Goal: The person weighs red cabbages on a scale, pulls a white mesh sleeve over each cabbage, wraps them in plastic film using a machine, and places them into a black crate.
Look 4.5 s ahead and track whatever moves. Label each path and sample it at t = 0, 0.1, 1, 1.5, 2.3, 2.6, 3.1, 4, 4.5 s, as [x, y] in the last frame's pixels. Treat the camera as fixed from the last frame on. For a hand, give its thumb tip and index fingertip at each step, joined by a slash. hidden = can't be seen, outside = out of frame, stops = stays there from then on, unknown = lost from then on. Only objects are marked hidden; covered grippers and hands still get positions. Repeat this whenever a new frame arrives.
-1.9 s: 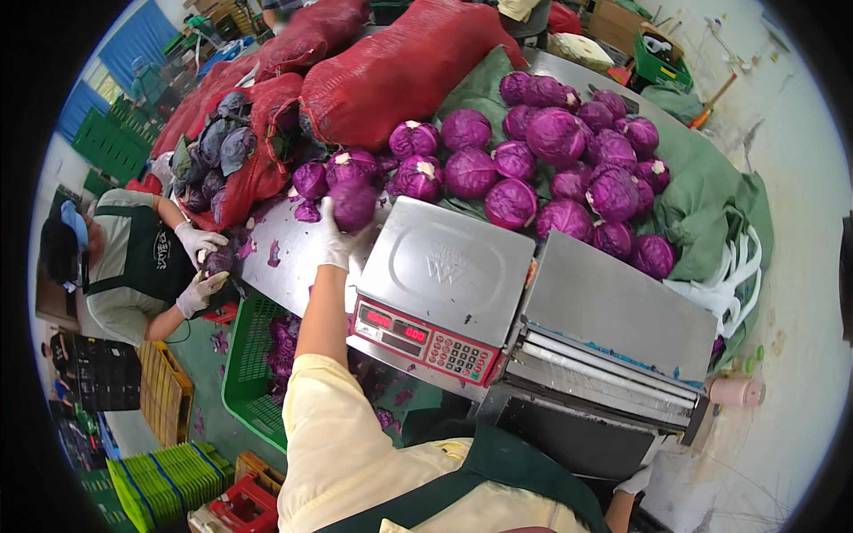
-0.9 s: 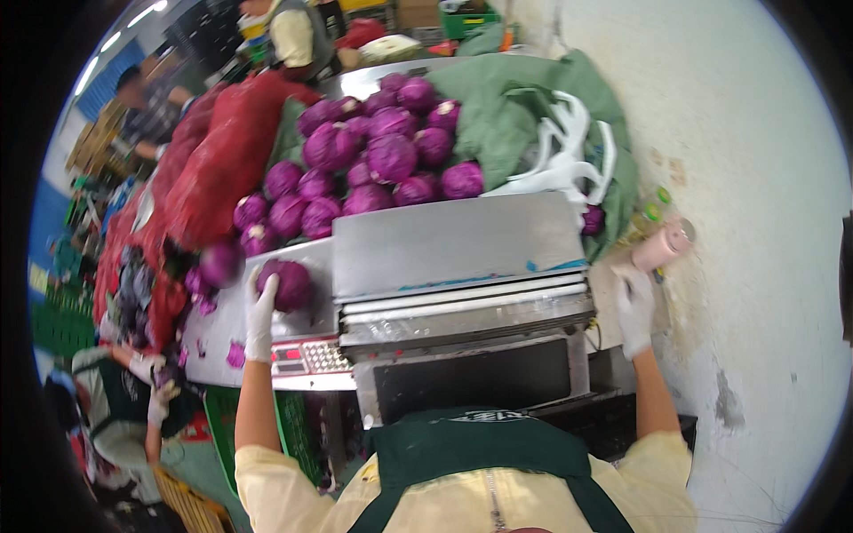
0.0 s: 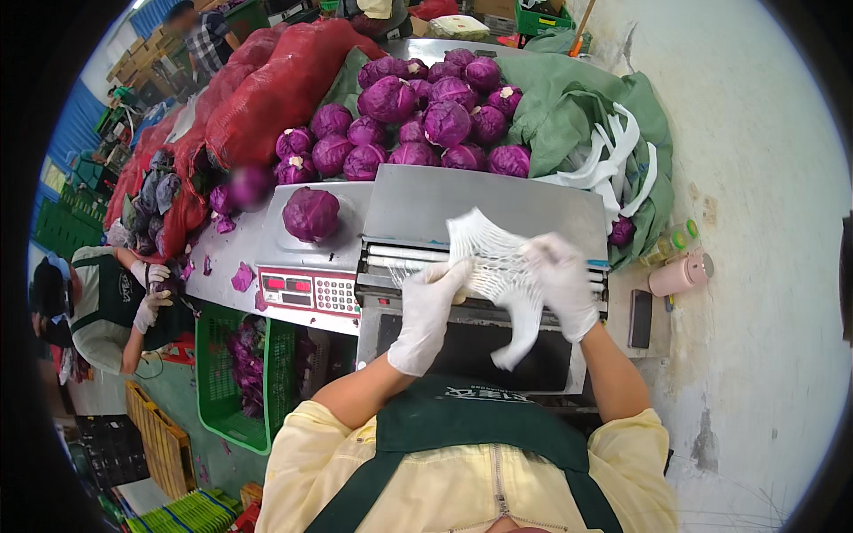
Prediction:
red cabbage: [311, 215] [311, 215] [311, 215] [311, 215] [426, 333] [491, 329] [486, 340] [491, 211] [495, 226]
white mesh sleeve: [496, 270] [510, 276] [415, 301] [338, 209] [428, 336] [484, 332] [475, 350] [489, 220] [494, 227]
left hand: [468, 264]/[472, 268] [463, 285]/[467, 287] [359, 304]/[370, 308] [303, 230]/[305, 223] [367, 288]/[388, 288] [410, 306]/[439, 299] [441, 376]/[450, 380] [461, 183]/[472, 180] [470, 176]/[486, 195]
right hand: [522, 252]/[522, 253] [547, 242]/[543, 247] [402, 231]/[398, 229] [344, 200]/[349, 199] [464, 301]/[427, 301] [536, 291]/[485, 287] [518, 303]/[476, 304] [522, 171]/[512, 165] [525, 188]/[507, 192]

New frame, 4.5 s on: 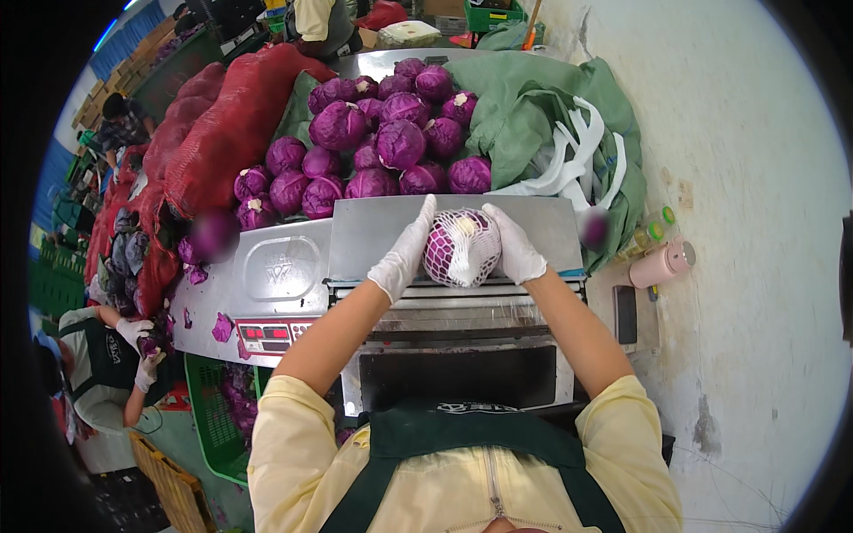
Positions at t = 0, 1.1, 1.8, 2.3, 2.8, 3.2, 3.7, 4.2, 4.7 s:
red cabbage: [462, 247] [462, 241] [470, 386] [468, 389] [491, 419] [463, 475] [446, 475] outside [569, 525]
white mesh sleeve: [462, 248] [462, 241] [470, 386] [468, 389] [491, 419] [463, 475] [446, 475] outside [569, 525]
clear plastic film: hidden [462, 208] [470, 370] [468, 390] [489, 417] [458, 472] [444, 474] outside [572, 526]
left hand: [429, 201]/[449, 216] [400, 254]/[384, 192] [446, 353]/[472, 379] [383, 398]/[391, 410] [464, 443]/[470, 428] [469, 440]/[496, 439] [406, 427]/[457, 441] [546, 480]/[548, 456] [513, 444]/[513, 430]
right hand: [488, 205]/[470, 212] [556, 180]/[546, 166] [512, 400]/[488, 392] [545, 388]/[536, 406] [488, 419]/[492, 418] [437, 437]/[421, 434] [473, 497]/[488, 437] outside/[600, 528] [589, 518]/[597, 521]

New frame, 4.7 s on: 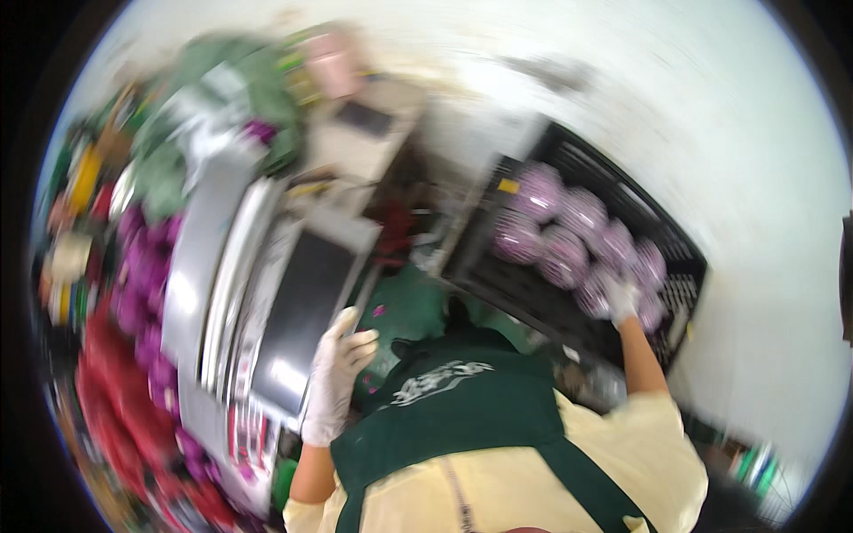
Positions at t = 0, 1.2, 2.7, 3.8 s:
white mesh sleeve: hidden hidden [207, 146] [175, 295]
left hand: [333, 335]/[351, 316] [193, 418]/[183, 438] [215, 399]/[191, 384] [147, 360]/[144, 347]
right hand: [604, 271]/[618, 263] [339, 217]/[348, 203] [228, 133]/[215, 132] [162, 290]/[157, 283]

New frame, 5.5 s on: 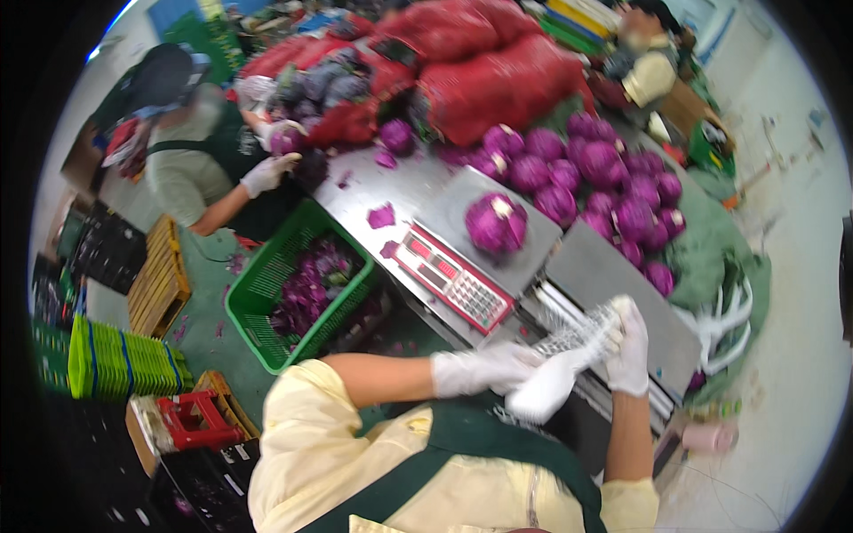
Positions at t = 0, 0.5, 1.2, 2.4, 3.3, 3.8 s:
red cabbage: [496, 223] [496, 223] [489, 314] [651, 326] stops
white mesh sleeve: [562, 360] [506, 204] [500, 328] [648, 330] stops
clear plastic film: hidden hidden hidden hidden [619, 368] [668, 319]
left hand: [555, 362]/[559, 360] [463, 195]/[455, 197] [476, 258]/[506, 275] [652, 333]/[662, 292] [580, 323]/[597, 328] [632, 329]/[676, 283]
right hand: [620, 311]/[614, 310] [550, 196]/[553, 203] [559, 311]/[533, 325] [675, 314]/[668, 299] [649, 405]/[652, 403] [700, 326]/[705, 312]

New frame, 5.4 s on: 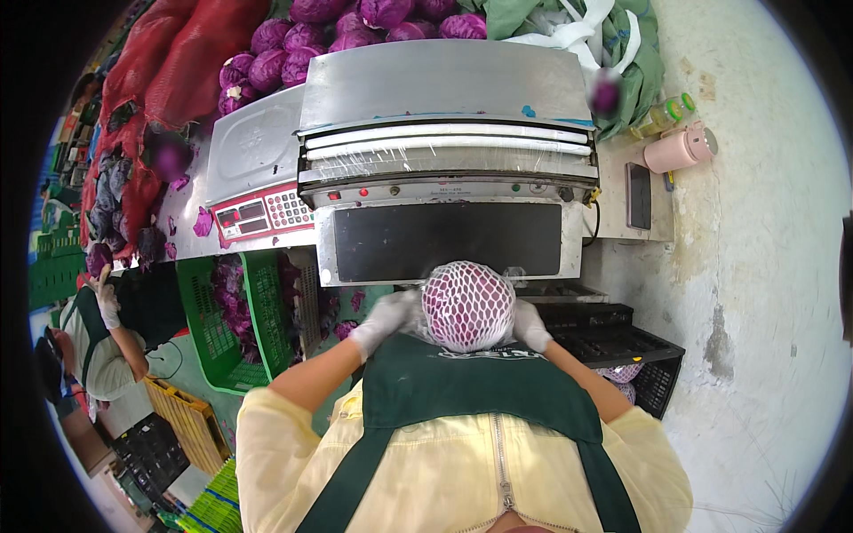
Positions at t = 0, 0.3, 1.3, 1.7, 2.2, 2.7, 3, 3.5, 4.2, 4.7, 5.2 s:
red cabbage: [467, 306] [452, 318] [570, 444] [539, 474] hidden hidden hidden hidden hidden hidden hidden
white mesh sleeve: [467, 306] [451, 318] [572, 446] [539, 475] hidden hidden hidden hidden hidden hidden hidden
clear plastic film: [467, 304] [450, 319] [574, 450] [542, 477] hidden hidden hidden hidden hidden hidden hidden
red cabbage: [237, 99] [237, 99] [237, 99] [237, 99] [237, 99] [237, 99] [245, 99] [211, 90] [237, 142] [239, 107] [224, 124]
white mesh sleeve: hidden hidden hidden hidden hidden hidden hidden hidden hidden [540, 53] [419, 112]
left hand: [412, 298]/[417, 307] [439, 294]/[455, 304] [529, 373]/[534, 353] [538, 362]/[534, 354] [463, 351]/[478, 322] [244, 117]/[207, 100] [257, 98]/[236, 86] [220, 89]/[199, 84] [239, 134]/[216, 123] [247, 115]/[222, 102] [383, 86]/[383, 69]
right hand: [506, 309]/[502, 305] [473, 276]/[463, 282] [574, 466]/[596, 432] [531, 479]/[561, 464] [612, 369]/[618, 354] [593, 255]/[583, 237] [600, 270]/[589, 252] [593, 262]/[582, 244] [633, 142]/[634, 132] [541, 52]/[542, 44] [447, 108]/[455, 109]

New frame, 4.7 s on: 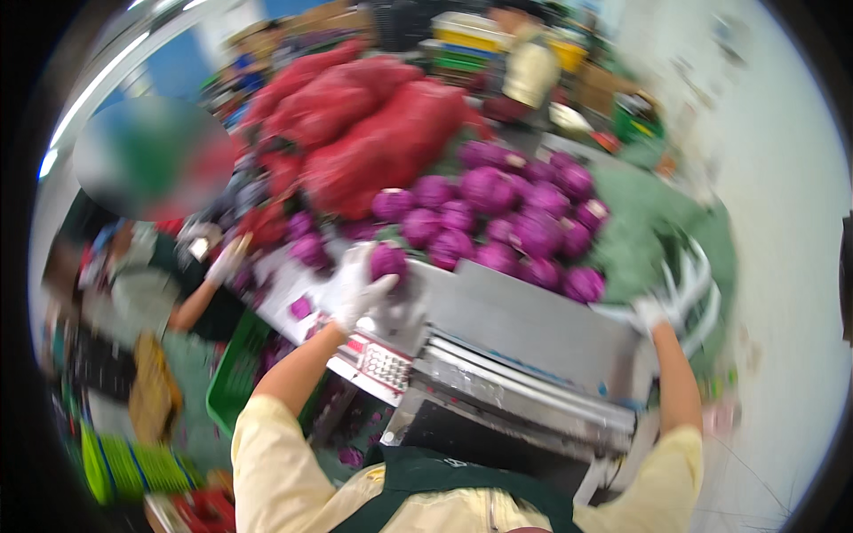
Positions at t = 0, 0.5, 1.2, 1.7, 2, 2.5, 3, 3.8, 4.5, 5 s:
red cabbage: [386, 264] [370, 273] [370, 273] [370, 273] [370, 273] [348, 344] [404, 442] [563, 334] [564, 344] [564, 344]
white mesh sleeve: [626, 314] [528, 383] [456, 466] [399, 364] [408, 255] [368, 346] [413, 437] [559, 346] stops
left hand: [390, 277]/[374, 248] [519, 360]/[522, 340] [455, 391]/[454, 378] [387, 328]/[392, 329] [365, 252]/[364, 257] [343, 305]/[364, 316] [380, 374]/[397, 382] [554, 305]/[559, 295] [514, 324]/[525, 295] [481, 371]/[490, 371]
right hand: [628, 314]/[631, 305] [548, 383]/[553, 383] [462, 396]/[461, 368] [431, 323]/[434, 315] [433, 242]/[443, 245] [404, 316]/[394, 321] [451, 407]/[442, 394] [592, 308]/[594, 291] [605, 353]/[606, 336] [597, 417]/[598, 413]

